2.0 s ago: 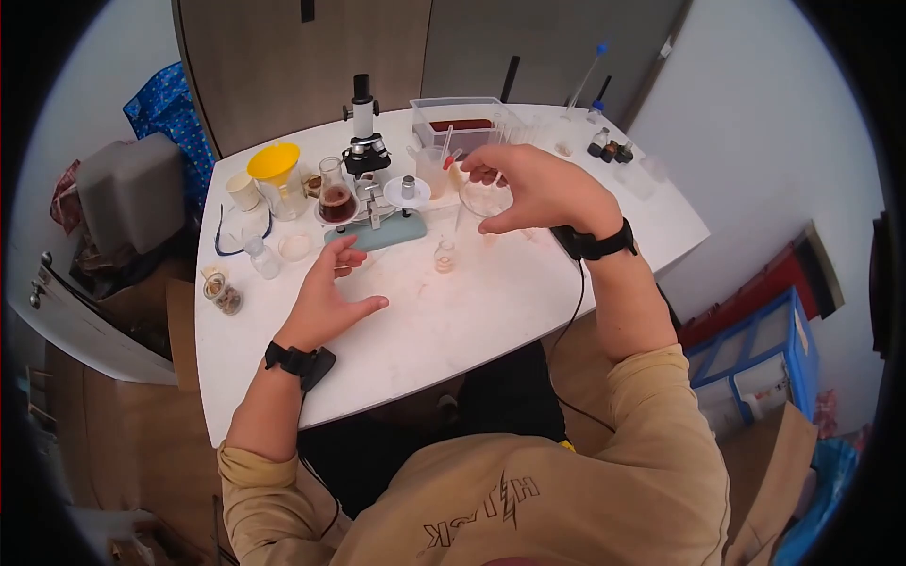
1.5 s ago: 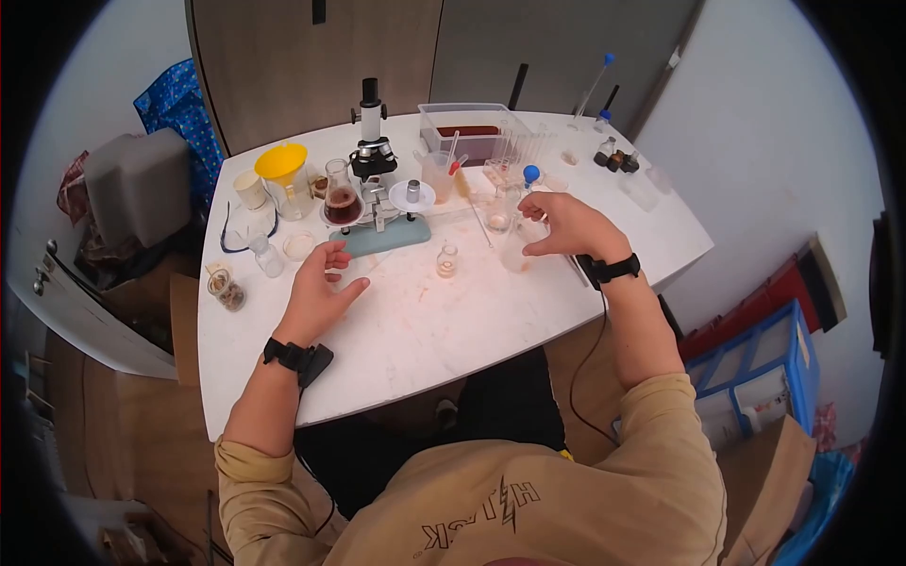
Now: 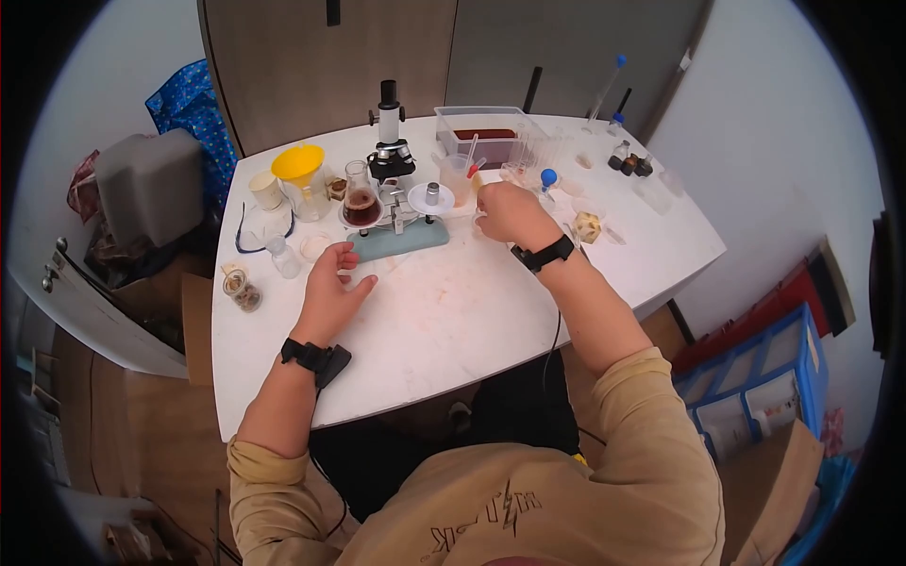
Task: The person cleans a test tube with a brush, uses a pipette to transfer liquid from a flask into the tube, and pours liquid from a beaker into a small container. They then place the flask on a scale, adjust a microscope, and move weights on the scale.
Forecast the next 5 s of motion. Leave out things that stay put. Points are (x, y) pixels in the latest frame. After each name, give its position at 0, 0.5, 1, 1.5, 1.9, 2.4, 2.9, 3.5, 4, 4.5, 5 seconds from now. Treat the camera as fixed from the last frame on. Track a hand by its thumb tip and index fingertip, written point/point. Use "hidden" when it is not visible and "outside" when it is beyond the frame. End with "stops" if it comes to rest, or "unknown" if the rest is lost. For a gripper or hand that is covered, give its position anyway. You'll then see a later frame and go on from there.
teal two-pan balance scale: (398, 233) (398, 233) (398, 233) (398, 235) (399, 235) (399, 246) (395, 272) (391, 272) (387, 264) (388, 263) (391, 248)
glass conical flask: (361, 198) (361, 198) (361, 198) (361, 198) (360, 197) (362, 201) (381, 202) (401, 206) (406, 201) (416, 207) (423, 200)
metal cylindrical weight: (432, 194) (432, 194) (432, 194) (432, 194) (431, 194) (436, 221) (398, 275) (365, 285) (346, 268) (335, 251) (341, 220)
left hand: (372, 280)/(352, 246) (371, 281)/(349, 248) (370, 282)/(346, 250) (371, 283)/(346, 253) (368, 281)/(343, 252) (373, 286)/(345, 254) (402, 324)/(368, 251) (399, 331)/(377, 252) (376, 317)/(366, 248) (359, 307)/(358, 245) (353, 280)/(332, 234)
right hand: (488, 221)/(490, 213) (478, 222)/(484, 203) (438, 234)/(475, 182) (436, 240)/(467, 184) (433, 244)/(469, 188) (439, 273)/(474, 206) (442, 323)/(457, 258) (446, 244)/(453, 210) (430, 260)/(426, 230) (430, 266)/(422, 234) (434, 258)/(436, 229)

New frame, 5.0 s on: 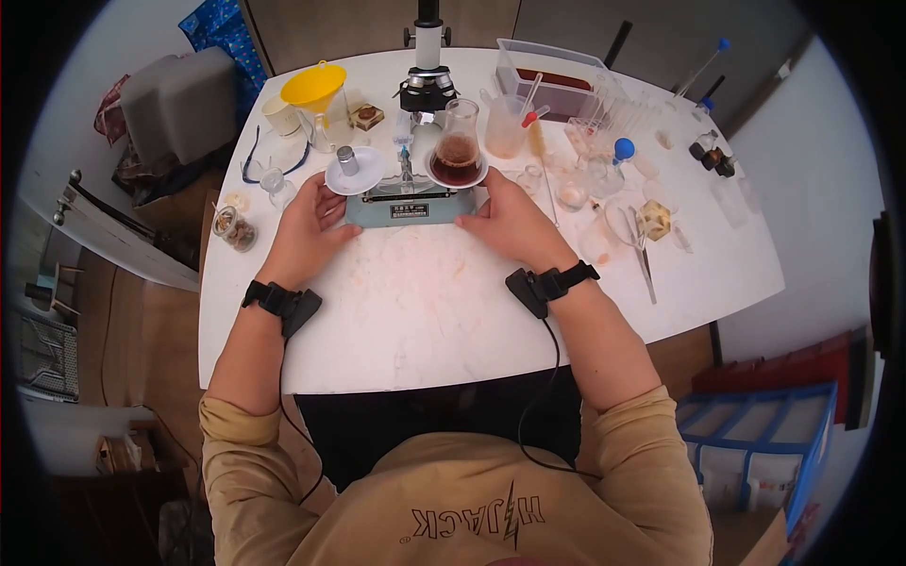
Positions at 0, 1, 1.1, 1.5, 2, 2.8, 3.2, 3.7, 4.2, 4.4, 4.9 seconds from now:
teal two-pan balance scale: (409, 200) (410, 197) (410, 196) (412, 188) (415, 181) stops
glass conical flask: (457, 146) (460, 139) (459, 140) (461, 133) stops
metal cylindrical weight: (348, 160) (348, 158) (349, 158) (354, 146) (358, 143) (357, 143) (357, 143) (356, 138) (355, 135) (360, 137) (365, 140)
left hand: (357, 233)/(341, 173) (352, 229)/(341, 206) (353, 229)/(342, 209) (351, 224)/(346, 199) (355, 226)/(350, 199) (356, 220)/(352, 200) (336, 162)/(324, 138) (361, 145)/(346, 134) (362, 145)/(348, 136) (365, 148)/(354, 136) (367, 151)/(357, 138)
right hand: (461, 222)/(471, 184) (461, 214)/(471, 186) (461, 213)/(470, 184) (464, 209)/(473, 179) (470, 198)/(477, 175) (471, 197)/(479, 177) (469, 196)/(478, 177) (470, 198)/(480, 176) (466, 200)/(478, 175) stops

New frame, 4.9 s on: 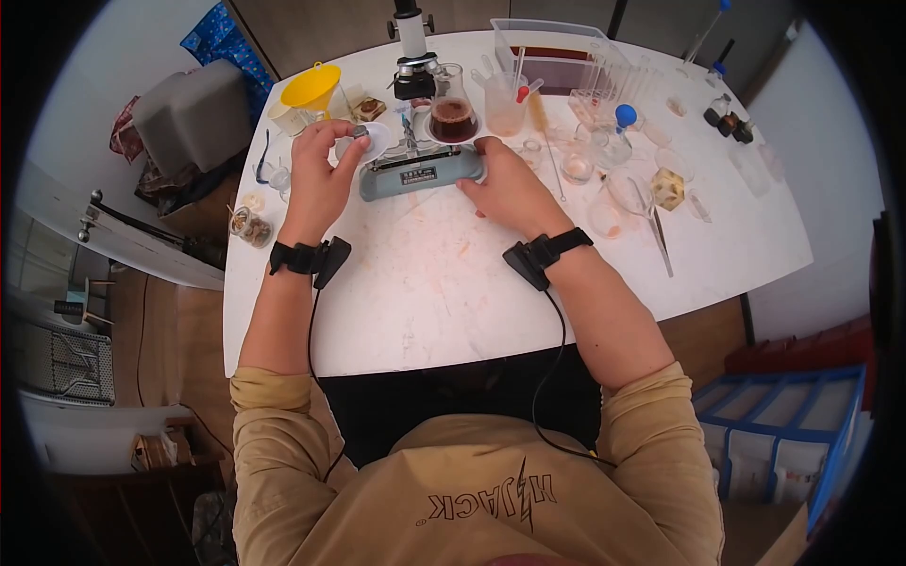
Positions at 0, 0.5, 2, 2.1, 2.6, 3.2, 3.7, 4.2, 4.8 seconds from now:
left hand: (363, 141)/(352, 131) (365, 143)/(353, 133) (357, 152)/(343, 138) (347, 157)/(333, 142) (359, 193)/(340, 168) (366, 201)/(354, 177) stops
right hand: (463, 181)/(478, 151) (462, 182)/(477, 153) (461, 183)/(479, 154) (463, 184)/(480, 155) (464, 186)/(482, 158) (465, 189)/(485, 155) (597, 184)/(625, 131) (603, 213)/(644, 157) (594, 188)/(639, 140)

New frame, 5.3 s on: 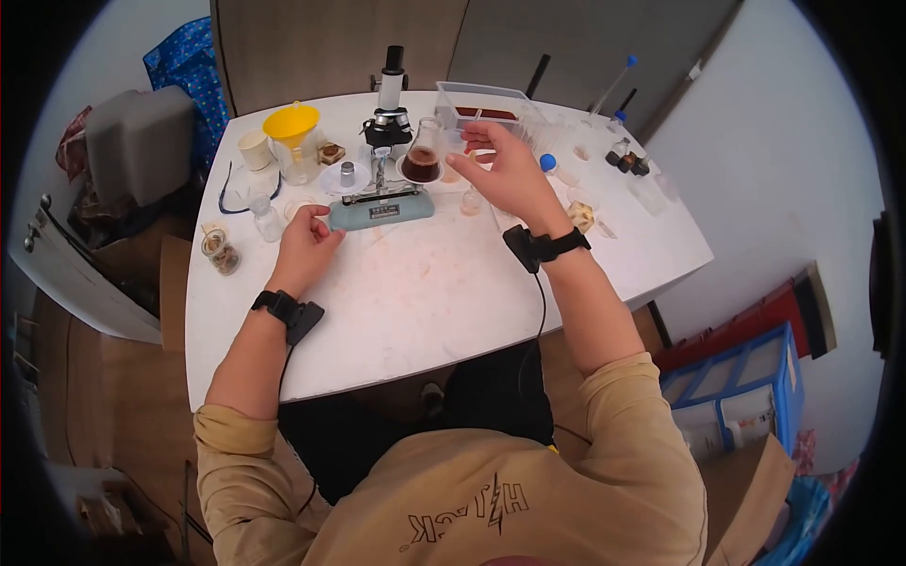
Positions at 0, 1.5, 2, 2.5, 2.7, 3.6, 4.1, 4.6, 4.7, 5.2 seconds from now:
glass conical flask: (422, 156) (580, 210) (577, 210) (572, 208) (572, 207) (558, 190) (591, 186) (601, 227) (599, 230) (594, 237)
right hand: (449, 160)/(468, 131) (579, 196)/(580, 190) (573, 218)/(573, 203) (574, 216)/(566, 201) (574, 214)/(565, 201) (574, 197)/(556, 194) (586, 187)/(585, 168) (605, 214)/(610, 210) (602, 219)/(609, 216) (595, 228)/(604, 219)

